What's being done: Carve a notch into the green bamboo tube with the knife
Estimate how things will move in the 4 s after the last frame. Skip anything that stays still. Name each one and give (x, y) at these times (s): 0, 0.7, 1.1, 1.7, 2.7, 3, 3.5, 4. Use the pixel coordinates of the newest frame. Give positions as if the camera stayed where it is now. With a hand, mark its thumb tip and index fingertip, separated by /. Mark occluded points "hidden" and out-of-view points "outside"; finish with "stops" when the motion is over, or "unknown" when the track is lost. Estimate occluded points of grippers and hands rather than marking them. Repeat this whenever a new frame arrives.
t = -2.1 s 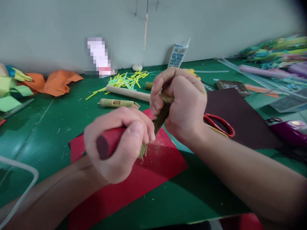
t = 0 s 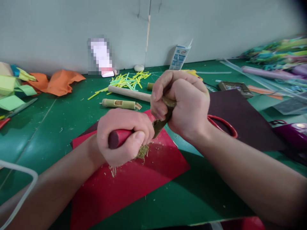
red-handled carving knife: (125, 135) (111, 124) (129, 136) (105, 118) (106, 141) (96, 139) (101, 134) (108, 124)
left hand: (145, 136)/(144, 151) (141, 104)/(146, 126) (150, 125)/(151, 143) (125, 98)/(137, 125) (135, 123)/(138, 148) (123, 117)/(132, 146) (125, 114)/(139, 138) (139, 102)/(140, 128)
right hand: (162, 84)/(162, 98) (168, 89)/(164, 94) (163, 86)/(165, 93) (164, 90)/(166, 95) (165, 87)/(163, 93) (166, 89)/(163, 93) (166, 85)/(163, 93) (169, 87)/(167, 89)

